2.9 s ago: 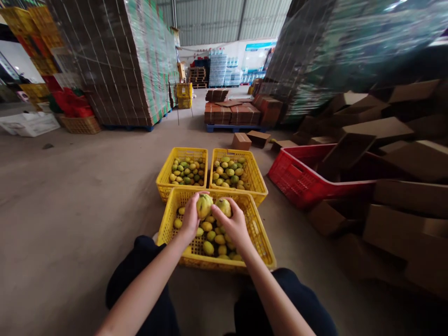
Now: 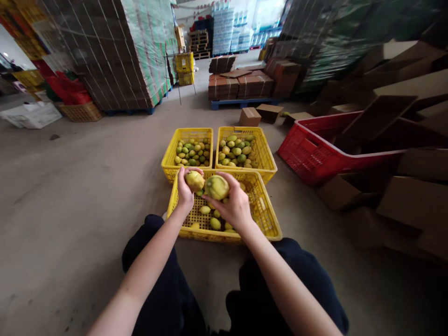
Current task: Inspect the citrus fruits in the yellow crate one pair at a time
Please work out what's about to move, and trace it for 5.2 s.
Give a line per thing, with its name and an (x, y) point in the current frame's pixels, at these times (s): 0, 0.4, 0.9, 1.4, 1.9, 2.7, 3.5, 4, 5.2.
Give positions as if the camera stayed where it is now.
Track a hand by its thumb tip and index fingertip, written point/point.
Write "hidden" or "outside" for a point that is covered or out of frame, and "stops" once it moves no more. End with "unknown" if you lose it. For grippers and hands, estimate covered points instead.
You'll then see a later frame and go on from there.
yellow-green citrus with dark stripe: (217, 187) (215, 186) (215, 187) (225, 182) (228, 182) (225, 178) (230, 181) (229, 180) hidden
round yellow citrus: (195, 180) (197, 185) (196, 186) (192, 180) (203, 180) (200, 176) (201, 179) (203, 179) (161, 188)
left hand: (182, 167)/(199, 173) (184, 172)/(202, 179) (187, 170)/(199, 178) (189, 169)/(198, 164) (193, 169)/(199, 160) (192, 166)/(197, 157) (194, 168)/(201, 159) (196, 169)/(201, 159) (157, 181)/(159, 173)
right hand: (207, 195)/(215, 173) (207, 194)/(211, 173) (206, 195)/(210, 175) (231, 169)/(224, 176) (234, 170)/(232, 167) (230, 169)/(230, 164) (235, 169)/(231, 163) (235, 171)/(233, 165) (183, 181)/(179, 185)

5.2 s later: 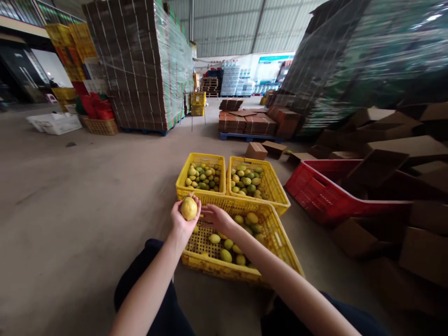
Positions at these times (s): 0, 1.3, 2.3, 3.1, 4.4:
oval yellow lemon: hidden (247, 249) hidden (289, 251) (302, 233)
large green lemon: hidden (215, 239) (215, 239) (216, 239) (224, 233)
left hand: (185, 201)/(187, 193) (229, 248)/(227, 248) unknown
right hand: (206, 205)/(201, 208) (288, 260)/(284, 241) (281, 285)/(271, 264) (284, 251)/(291, 249) (304, 226)/(299, 234)

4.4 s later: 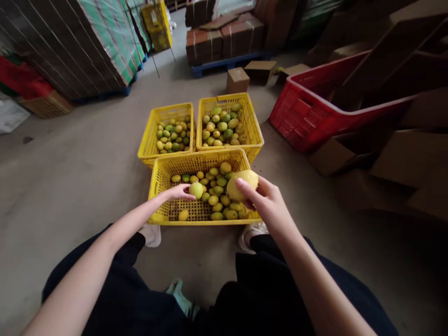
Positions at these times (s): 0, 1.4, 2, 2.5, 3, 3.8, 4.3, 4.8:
oval yellow lemon: (242, 185) (165, 207) (167, 207) (179, 187) (188, 187) (186, 185) (175, 184) (165, 183)
large green lemon: (197, 190) (166, 193) (167, 197) (176, 183) (183, 180) (184, 186) (186, 188) (174, 202)
left hand: (196, 198)/(198, 191) (118, 188)/(139, 191) (112, 195)/(137, 197) (143, 180)/(153, 176) (156, 177)/(164, 176) (160, 175)/(166, 178) (158, 180)/(166, 178) (154, 177)/(161, 178)
right hand: (235, 180)/(237, 188) (140, 222)/(158, 193) (144, 220)/(160, 195) (174, 180)/(179, 177) (177, 173)/(184, 181) (175, 176)/(183, 175) (172, 180)/(170, 177) (145, 222)/(137, 200)

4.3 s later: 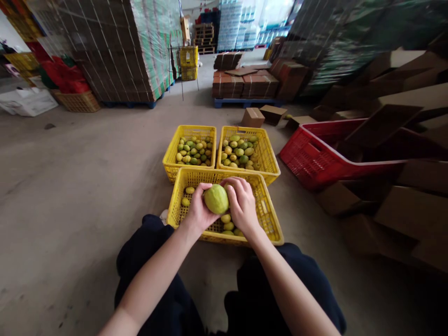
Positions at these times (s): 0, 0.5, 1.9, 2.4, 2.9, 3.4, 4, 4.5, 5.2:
oval yellow lemon: (220, 192) (211, 189) (201, 196) (200, 194) (201, 193) (201, 194) (201, 194) (213, 186) (212, 184)
large green lemon: (216, 199) (205, 210) (219, 203) (221, 198) (219, 198) (218, 199) (218, 200) (231, 187) (231, 188)
left hand: (212, 185)/(220, 184) (204, 181)/(212, 184) (193, 180)/(209, 190) (197, 183)/(203, 177) (197, 185)/(200, 182) (196, 186)/(201, 184) (196, 186)/(200, 185) (220, 194)/(213, 173) (214, 193)/(220, 179)
right hand: (229, 186)/(222, 184) (198, 218)/(207, 196) (209, 206)/(218, 191) (217, 193)/(219, 186) (223, 188)/(214, 192) (222, 190)/(211, 192) (221, 191)/(211, 192) (228, 185)/(231, 180) (221, 196)/(230, 177)

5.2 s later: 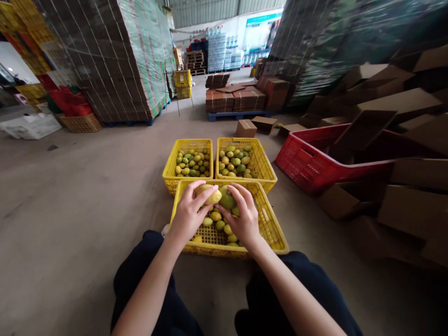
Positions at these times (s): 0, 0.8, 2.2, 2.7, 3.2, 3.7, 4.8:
oval yellow lemon: (209, 194) (207, 194) (198, 207) (197, 204) (195, 203) (197, 202) (200, 204)
large green lemon: (227, 197) (230, 199) (225, 211) (225, 214) (233, 214) stops
left hand: (211, 203)/(216, 189) (214, 202)/(207, 182) (192, 194)/(196, 194) (191, 191)/(194, 193) (190, 191)/(195, 193) (194, 191)/(196, 194) (195, 200)/(200, 194)
right hand: (219, 205)/(225, 186) (228, 199)/(232, 187) (226, 197)/(224, 201) (226, 201)/(223, 205) (237, 205)/(234, 205) (234, 204)/(230, 205) (233, 202)/(228, 203)

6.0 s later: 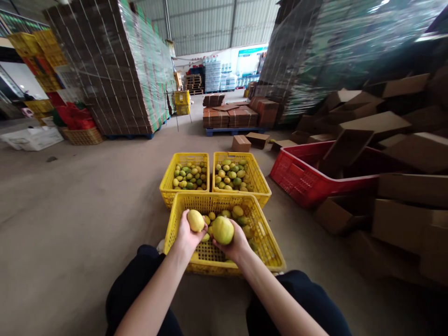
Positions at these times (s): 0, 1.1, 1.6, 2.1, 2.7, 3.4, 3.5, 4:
right hand: (224, 220)/(218, 222) (220, 216)/(216, 220) (220, 213)/(218, 216) (215, 214)/(218, 214) (217, 212)/(212, 218) (222, 212)/(219, 219) (223, 212)/(221, 218) (227, 215)/(222, 217)

